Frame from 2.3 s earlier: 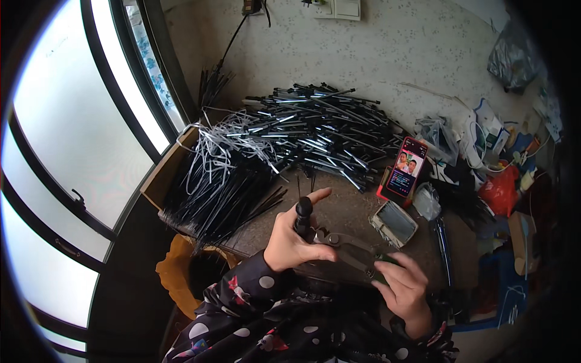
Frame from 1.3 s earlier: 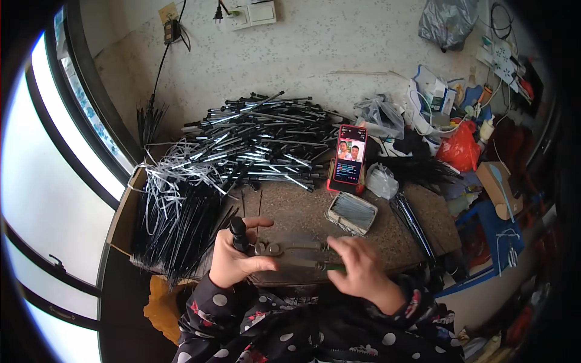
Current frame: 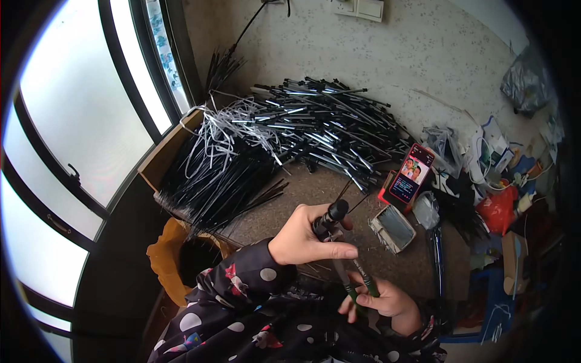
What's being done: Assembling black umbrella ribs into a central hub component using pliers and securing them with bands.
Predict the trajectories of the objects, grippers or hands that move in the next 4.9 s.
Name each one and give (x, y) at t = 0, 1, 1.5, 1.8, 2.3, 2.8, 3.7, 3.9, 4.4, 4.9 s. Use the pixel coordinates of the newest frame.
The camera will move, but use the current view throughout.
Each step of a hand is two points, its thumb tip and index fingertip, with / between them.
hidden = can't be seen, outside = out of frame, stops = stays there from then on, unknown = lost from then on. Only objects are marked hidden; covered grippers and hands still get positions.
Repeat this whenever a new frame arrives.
green-handled pliers: (354, 278) (366, 244) (367, 247) (385, 259) stops
assembled umbrella frame with shaft and hub: (329, 221) (304, 231) (352, 263) (445, 274) (446, 261) (436, 272) stops
bunch of black umbrella ribs: hidden hidden hidden hidden hidden (257, 167) (382, 248) (379, 258) (353, 254) (346, 243)
left hand: (352, 256)/(348, 229) (338, 239)/(338, 219) (366, 304)/(377, 275) (364, 299)/(383, 280) (249, 191)/(242, 184) (256, 185)/(248, 179) (374, 261)/(374, 242) (363, 275)/(363, 257) (336, 306)/(331, 307) (334, 327)/(323, 323)
right hand: (351, 296)/(343, 285) (371, 263)/(382, 259) (362, 262)/(369, 251) (459, 253)/(457, 239) (451, 277)/(460, 263) (405, 270)/(412, 257) (379, 262)/(405, 230) (421, 257)/(427, 216) (379, 204)/(387, 191) (358, 276)/(345, 291)

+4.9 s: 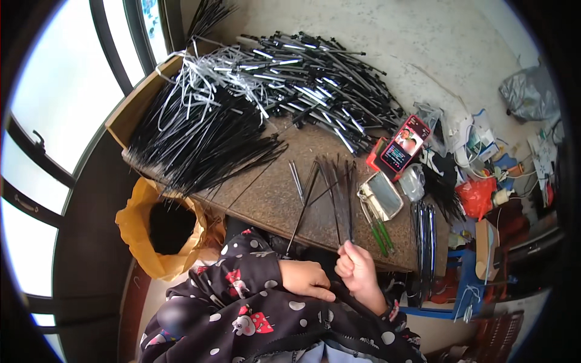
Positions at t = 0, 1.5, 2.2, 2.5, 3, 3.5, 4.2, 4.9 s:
bunch of black umbrella ribs: (338, 207) (344, 210) (357, 193) (387, 189) (369, 181) (372, 179) (335, 192) (291, 242)
single black umbrella rib: hidden hidden hidden hidden (283, 155) (290, 138) stops
left hand: (329, 298)/(314, 294) (290, 95)/(306, 98) (322, 181)/(323, 196) (212, 172)/(217, 175) (266, 177)/(266, 159) (236, 156)/(243, 136) (354, 203)/(357, 214) (291, 278)/(278, 274)
right hand: (350, 244)/(336, 259) (357, 255)/(348, 253) (353, 223)/(341, 227) (377, 215)/(365, 218) (362, 214)/(346, 218) (364, 214)/(350, 220) (362, 232)/(355, 221) (323, 233)/(325, 229)

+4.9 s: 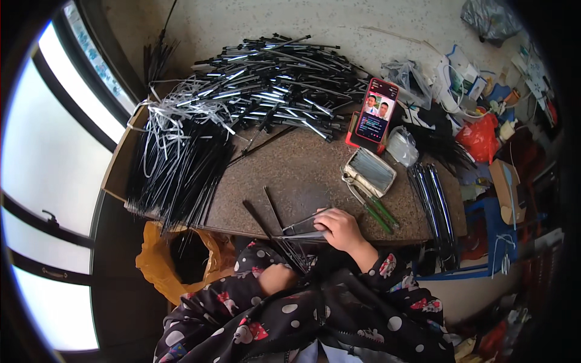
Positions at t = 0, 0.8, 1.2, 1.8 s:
bunch of black umbrella ribs: (290, 243) (300, 199) (332, 201) (334, 199)
single black umbrella rib: (260, 146) (260, 146) (260, 146) (293, 161)
left hand: (300, 278)/(288, 276) (326, 237)/(337, 238) (333, 249)/(320, 240) (295, 177)/(294, 172)
right hand: (318, 227)/(320, 223) (389, 196)/(399, 149) (331, 177)/(329, 179) (346, 213)/(351, 214)

